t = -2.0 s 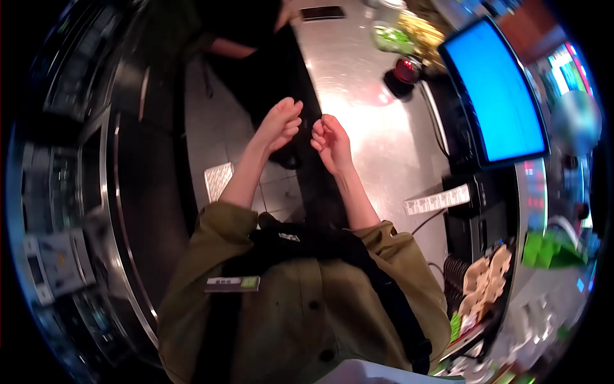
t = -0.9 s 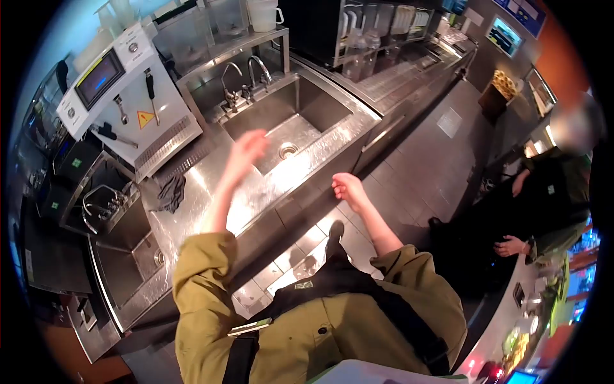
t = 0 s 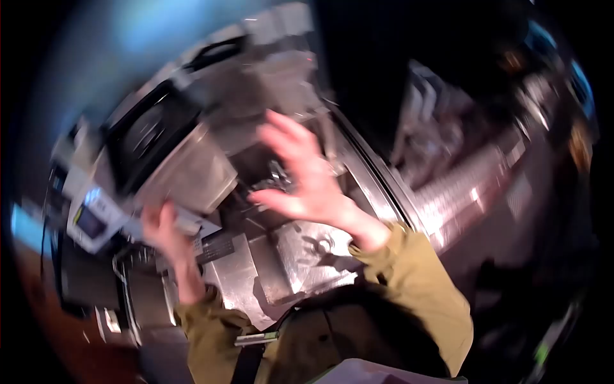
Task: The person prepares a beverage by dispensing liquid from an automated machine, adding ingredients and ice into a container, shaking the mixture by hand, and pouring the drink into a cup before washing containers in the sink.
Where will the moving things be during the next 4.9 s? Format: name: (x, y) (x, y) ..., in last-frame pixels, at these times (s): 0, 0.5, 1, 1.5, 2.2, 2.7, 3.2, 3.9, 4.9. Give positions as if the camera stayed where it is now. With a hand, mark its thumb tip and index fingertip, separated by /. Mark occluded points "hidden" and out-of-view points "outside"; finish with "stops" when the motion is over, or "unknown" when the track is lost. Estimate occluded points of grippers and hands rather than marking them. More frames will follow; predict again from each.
clear square plastic pitcher: (184, 171) (284, 292) (361, 274) (558, 223) (580, 146) (560, 109) (538, 94) stops
black square lid: (151, 132) (376, 245) (443, 207) (526, 166) stops
left hand: (165, 203)/(160, 198) (284, 264)/(281, 257) (323, 267)/(321, 269) (546, 211)/(543, 206) (573, 146)/(572, 146) (553, 109)/(554, 111) (535, 102)/(534, 102) (533, 100)/(532, 100) (535, 93)/(532, 94)
right hand: (259, 195)/(264, 131) (380, 278)/(388, 274) (441, 237)/(444, 226) (533, 239)/(532, 233) (540, 257)/(539, 259) (566, 99)/(566, 95) (561, 70)/(562, 70) (561, 83)/(561, 83) (542, 112)/(543, 106)

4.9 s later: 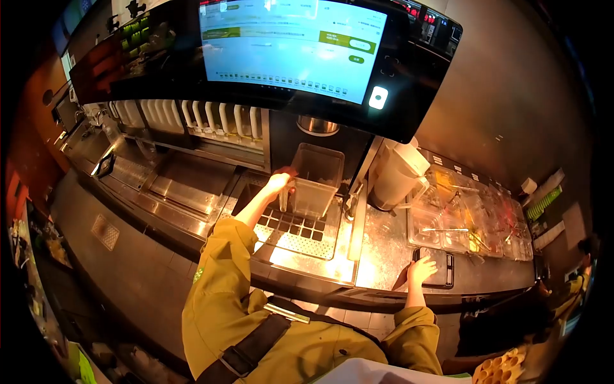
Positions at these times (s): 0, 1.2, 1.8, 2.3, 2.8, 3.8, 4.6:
clear square plastic pitcher: (316, 179) (333, 223) (531, 258) (534, 262) (538, 262) hidden hidden
black digital scale: (434, 268) (471, 275) (495, 275) (504, 280) (501, 282) hidden hidden
left hand: (293, 173)/(296, 174) (296, 219)/(298, 204) (515, 248)/(509, 245) (521, 250)/(517, 248) (527, 260)/(517, 253) (334, 310)/(339, 312) (133, 287)/(137, 285)
right hand: (413, 262)/(429, 256) (451, 268)/(465, 265) (474, 284)/(483, 281) (486, 282)/(498, 281) (487, 284)/(498, 286) (403, 279)/(395, 279) (141, 202)/(141, 198)

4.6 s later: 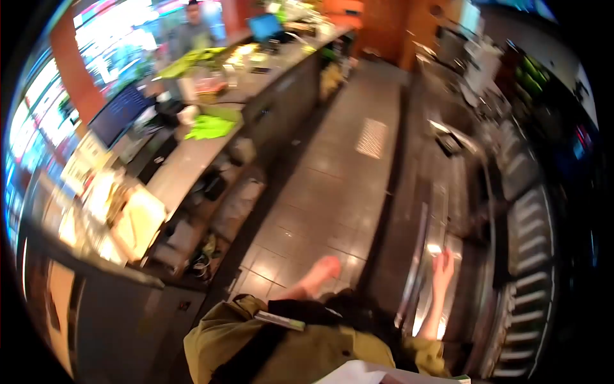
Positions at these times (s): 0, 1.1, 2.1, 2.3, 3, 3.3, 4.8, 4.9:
clear plastic shaker cup: hidden (470, 161) outside outside hidden hidden hidden hidden
left hand: (336, 263)/(340, 261) (466, 147)/(468, 163) outside outside unknown
right hand: (441, 255)/(444, 248) (478, 189)/(479, 195) outside unknown

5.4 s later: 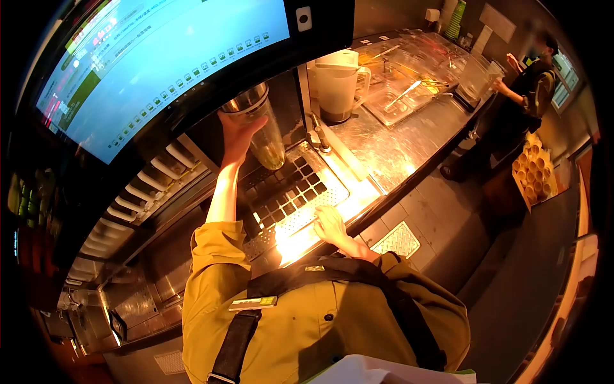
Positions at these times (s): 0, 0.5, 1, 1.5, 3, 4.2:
clear plastic shaker cup: (260, 130) (260, 127) (260, 129) (260, 129) (257, 136) (250, 147)
right hand: (317, 221)/(319, 214) (317, 220)/(319, 213) (318, 219)/(318, 213) (318, 220)/(318, 214) (305, 163)/(308, 145) (140, 91)/(133, 76)

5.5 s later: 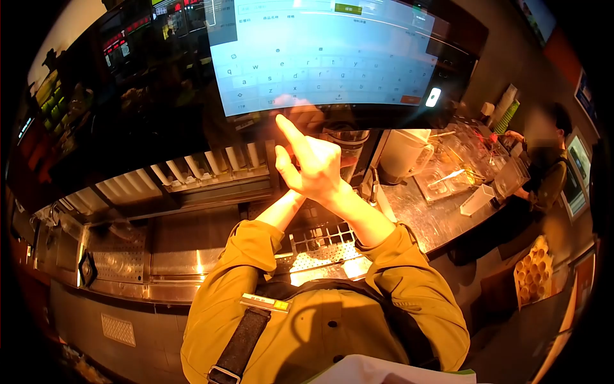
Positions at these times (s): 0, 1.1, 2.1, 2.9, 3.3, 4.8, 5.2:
clear plastic shaker cup: (343, 154) (326, 223) (320, 232) (325, 229) (325, 229) (298, 266) (307, 262)
left hand: (338, 161)/(327, 136) (337, 241)/(319, 201) (328, 248)/(305, 208) (335, 246)/(308, 209) (335, 243)/(307, 208) (315, 272)/(269, 257) (322, 275)/(283, 249)
right hand: (283, 147)/(282, 117) (279, 111)/(294, 66) (395, 123)/(416, 106) (391, 190)/(397, 177) (354, 257)/(366, 244) (349, 261)/(355, 251) (350, 260)/(356, 252)

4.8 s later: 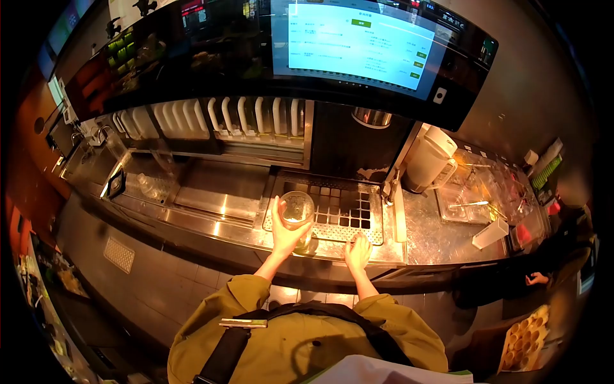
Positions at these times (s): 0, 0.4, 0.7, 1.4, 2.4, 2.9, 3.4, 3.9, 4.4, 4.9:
clear plastic shaker cup: (298, 217) (308, 219) (308, 220) (304, 221) (146, 192) (141, 172) stops
white-lidded container of green liquid: hidden hidden hidden hidden (287, 118) (287, 118) (299, 117) (309, 121) (290, 132) (256, 190)
left hand: (309, 225)/(277, 197) (315, 231)/(290, 196) (315, 233)/(292, 198) (315, 233)/(290, 198) (141, 182)/(120, 184) (138, 166)/(118, 161) (119, 181)/(105, 182) (171, 213)/(168, 206) (172, 203)/(171, 195) (178, 245)/(182, 235)
right hand: (348, 243)/(357, 235) (350, 243)/(358, 236) (350, 243)/(357, 236) (351, 243)/(358, 237) (289, 183)/(295, 178) (255, 98)/(257, 107) (245, 95)/(245, 105) (260, 99)/(261, 109) (222, 134)/(223, 147) (184, 256)/(200, 251)

